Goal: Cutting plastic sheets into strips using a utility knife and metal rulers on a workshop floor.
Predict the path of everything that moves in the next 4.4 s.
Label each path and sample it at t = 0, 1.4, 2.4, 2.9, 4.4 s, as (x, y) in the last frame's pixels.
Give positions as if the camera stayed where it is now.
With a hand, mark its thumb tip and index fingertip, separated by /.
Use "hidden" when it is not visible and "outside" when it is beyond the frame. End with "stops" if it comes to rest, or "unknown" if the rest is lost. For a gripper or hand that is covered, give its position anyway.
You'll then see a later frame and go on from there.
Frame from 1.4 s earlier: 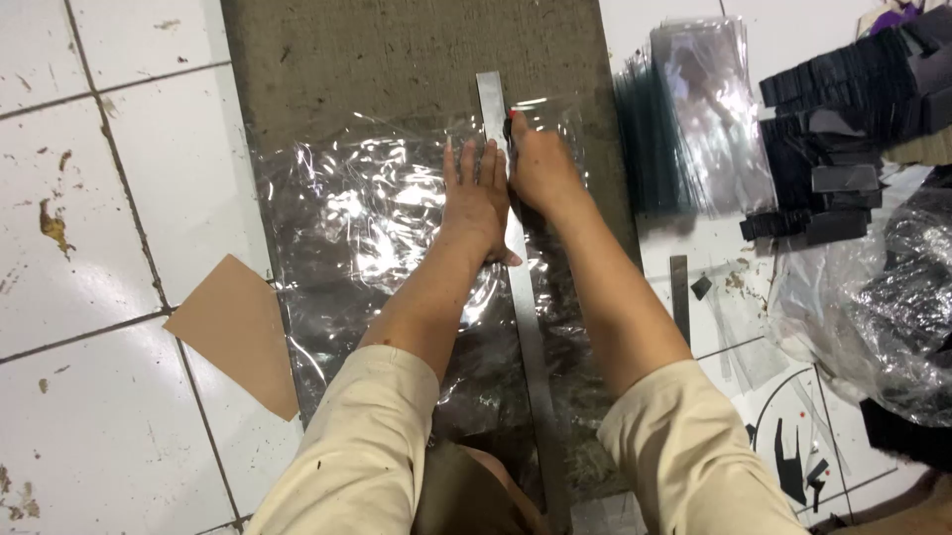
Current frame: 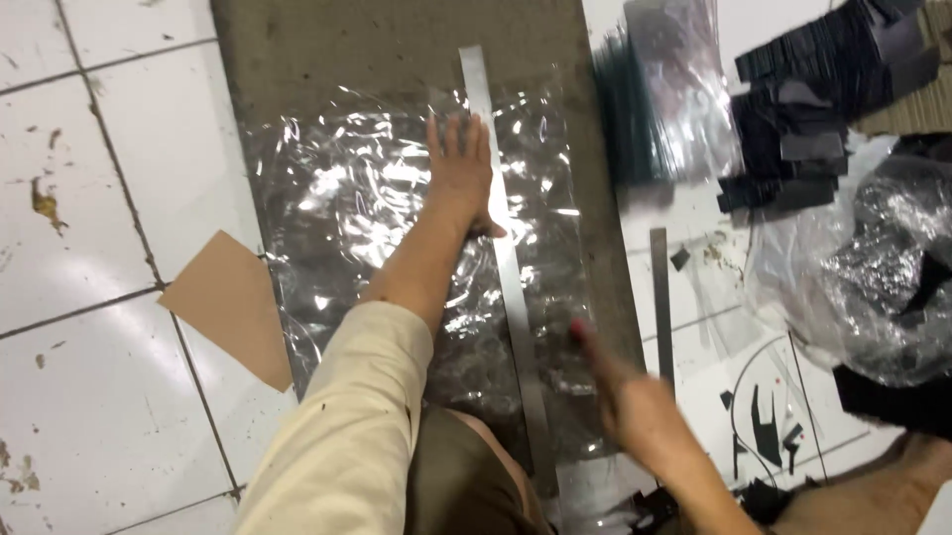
long steel ruler: (507, 270) (499, 250) (499, 263) (491, 275) (494, 231)
red utility knife: (582, 336) (545, 375) (606, 253) (612, 321) (704, 360)
long clear plastic strip: (550, 275) (550, 275) (562, 269) (562, 288) (130, 398)
left hand: (496, 239)/(478, 125) (492, 228)/(471, 114) (495, 229)/(468, 119) (489, 232)/(457, 129) (259, 430)/(215, 414)
right hand: (608, 382)/(584, 315) (577, 414)/(556, 356) (581, 265)/(595, 256) (589, 316)/(593, 296) (675, 350)/(702, 345)

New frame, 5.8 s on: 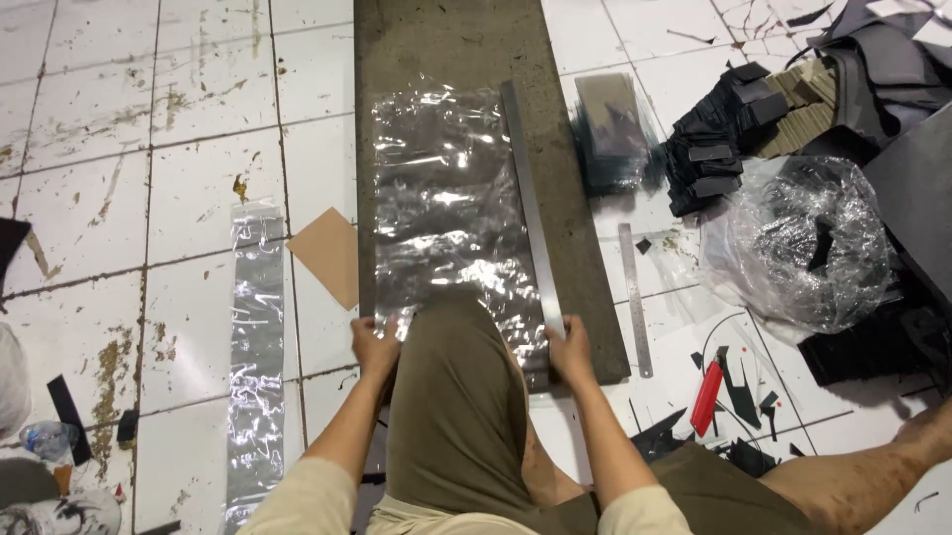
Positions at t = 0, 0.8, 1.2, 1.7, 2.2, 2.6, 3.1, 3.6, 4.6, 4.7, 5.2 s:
long steel ruler: (533, 220) (498, 236) (498, 236) (506, 230) (499, 237) (486, 237) (490, 227) (488, 230) (549, 247) (567, 253) (581, 250)
large clear plastic sheet: (452, 230) (459, 204) (468, 201) (474, 199) (473, 199) (477, 197) (476, 193) (476, 193) (477, 212) (474, 207) (472, 186)
left hand: (392, 314)/(374, 318) (415, 302)/(389, 287) (432, 305)/(397, 286) (425, 300)/(400, 285) (425, 303)/(398, 287) (426, 306)/(398, 288) (457, 286)/(441, 251) (470, 304)/(466, 258) (410, 332)/(396, 324) (399, 336)/(392, 330) (402, 299)/(387, 290)
right hand: (544, 330)/(555, 326) (552, 338)/(572, 327) (550, 344)/(570, 330) (522, 324)/(531, 299) (499, 323)/(503, 294) (500, 322)/(501, 296) (506, 321)/(510, 297) (512, 325)/(514, 306) (584, 366)/(599, 348) (589, 366)/(601, 350) (529, 330)/(555, 299)

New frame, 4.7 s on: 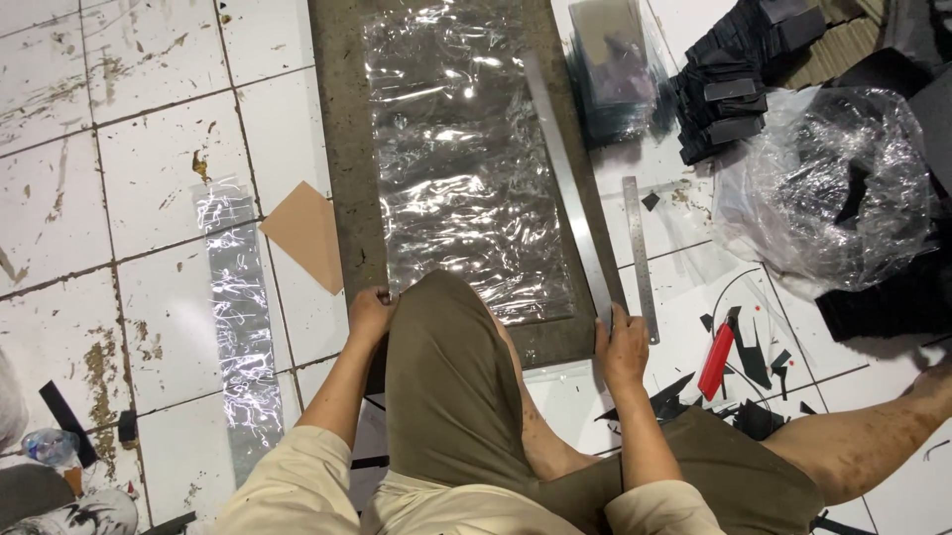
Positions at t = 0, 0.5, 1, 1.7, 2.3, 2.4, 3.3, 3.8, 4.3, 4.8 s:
large clear plastic sheet: (466, 160) (460, 139) (461, 130) (463, 126) (462, 121) (462, 121) (462, 121) (462, 121) (463, 136) (465, 139)
left hand: (399, 302)/(391, 296) (397, 265)/(381, 257) (389, 251)/(389, 251) (396, 240)/(396, 238) (412, 185)/(432, 213) (419, 185)/(437, 196) (503, 247)/(511, 214) (484, 285)/(491, 243) (481, 291)/(493, 258) (500, 286)/(518, 256)
right hand: (598, 324)/(611, 307) (533, 290)/(560, 256) (522, 271)/(541, 242) (529, 273)/(530, 244) (533, 274)/(529, 245) (533, 276)/(529, 249) (538, 282)/(529, 251) (550, 259)/(562, 237) (556, 248)/(564, 241) (560, 247)/(564, 237)

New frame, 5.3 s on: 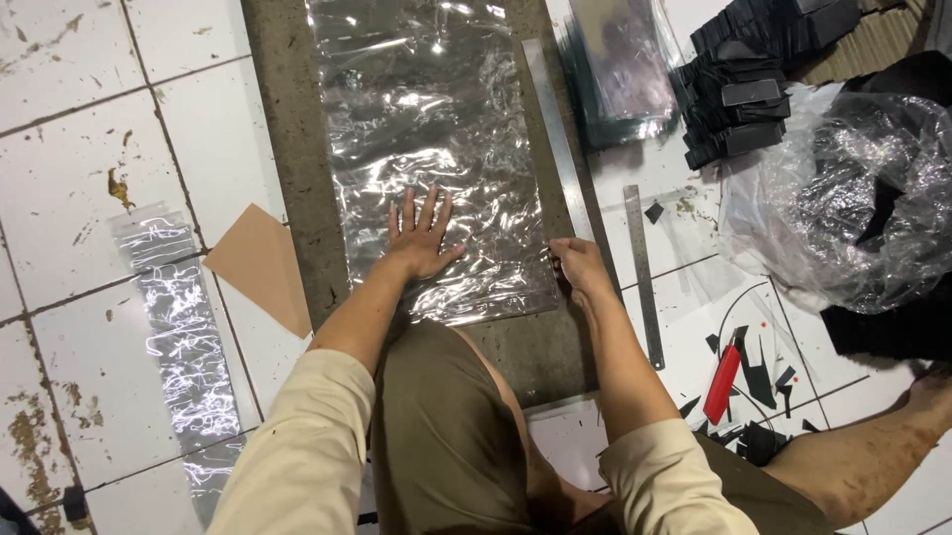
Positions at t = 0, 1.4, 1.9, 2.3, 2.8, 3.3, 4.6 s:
long steel ruler: (576, 205) (576, 205) (576, 205) (576, 205) (576, 205) (576, 205) (593, 235)
large clear plastic sheet: (431, 152) (427, 157) (428, 159) (435, 160) (434, 159) (434, 159) (452, 165)
left hand: (464, 246)/(450, 198) (466, 252)/(450, 204) (467, 249)/(450, 203) (475, 266)/(452, 200) (481, 277)/(451, 197) (479, 281)/(450, 199) (404, 304)/(384, 278)
right hand: (551, 242)/(551, 244) (506, 233)/(506, 242) (517, 222)/(485, 259) (525, 265)/(522, 273) (509, 261)/(506, 239) (478, 312)/(487, 271) (612, 353)/(641, 331)

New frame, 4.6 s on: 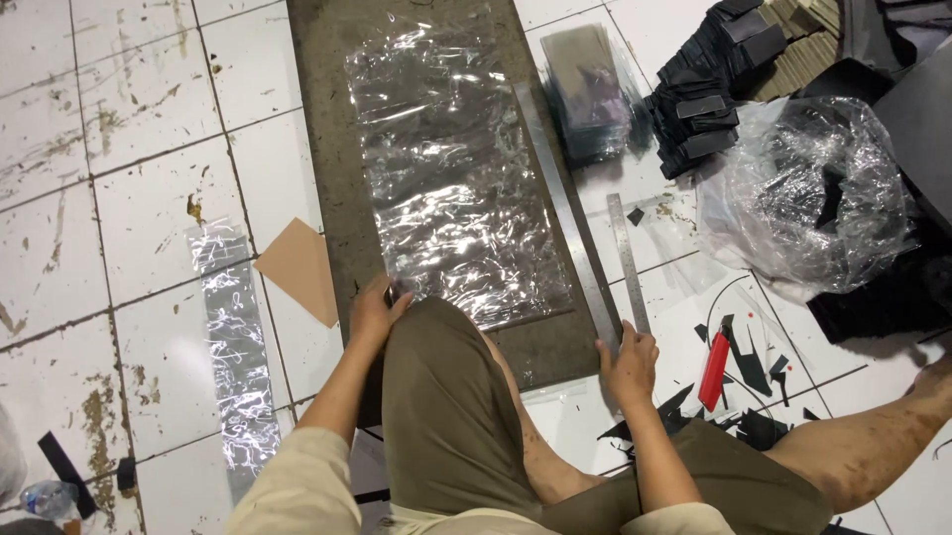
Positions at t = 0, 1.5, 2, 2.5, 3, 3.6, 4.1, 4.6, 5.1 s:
long steel ruler: (571, 238) (489, 227) (489, 227) (495, 238) (488, 223) (484, 216) (482, 226) (486, 235) (489, 242)
short steel ruler: (629, 270) (629, 270) (629, 270) (629, 270) (629, 270) (629, 270) (616, 289) (632, 287) (597, 311)
left hand: (412, 296)/(397, 277) (418, 305)/(407, 263) (415, 319)/(407, 271) (487, 281)/(476, 222) (494, 300)/(476, 227) (502, 296)/(483, 224) (500, 300)/(483, 230) (502, 303)/(482, 230) (497, 311)/(489, 235)
right hand: (597, 345)/(623, 326) (526, 320)/(545, 296) (537, 319)/(558, 290) (516, 372)/(533, 333) (508, 377)/(521, 335) (509, 387)/(519, 346) (613, 317)/(633, 307) (657, 313)/(651, 306) (610, 298)/(628, 304)

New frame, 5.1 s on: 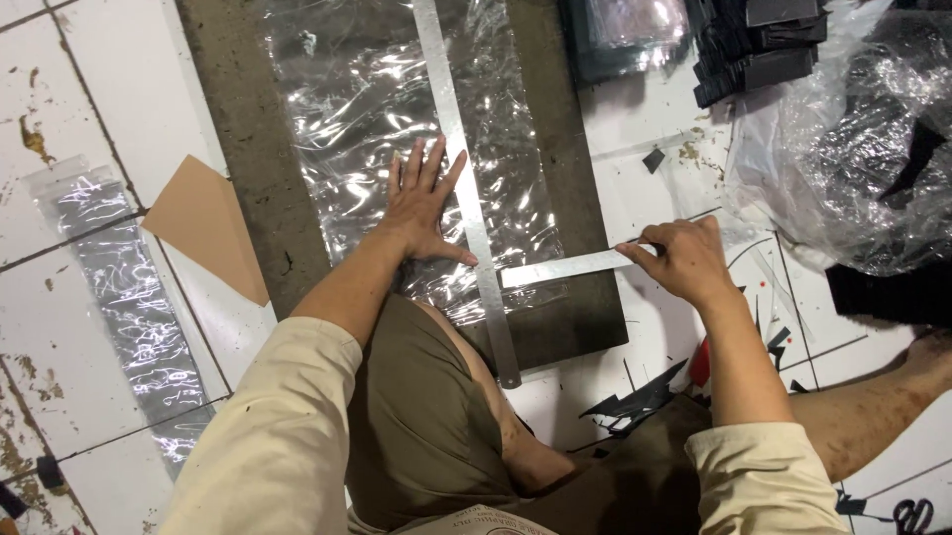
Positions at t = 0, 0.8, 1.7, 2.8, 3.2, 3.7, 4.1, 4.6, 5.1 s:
long steel ruler: (464, 178) (467, 182) (458, 160) (460, 157) (460, 155) (461, 156) (458, 152) (458, 172) (461, 172)
short steel ruler: (602, 260) (604, 261) (615, 130) (579, 103) (578, 102) (578, 104) (596, 115) (601, 244) (602, 251)
right hand: (621, 247)/(643, 251) (615, 251)/(637, 256) (617, 127)/(639, 132) (573, 101)/(595, 105) (572, 97)/(594, 103) (573, 99)/(594, 104) (592, 112)/(616, 117) (613, 233)/(638, 241) (613, 239)/(637, 246)

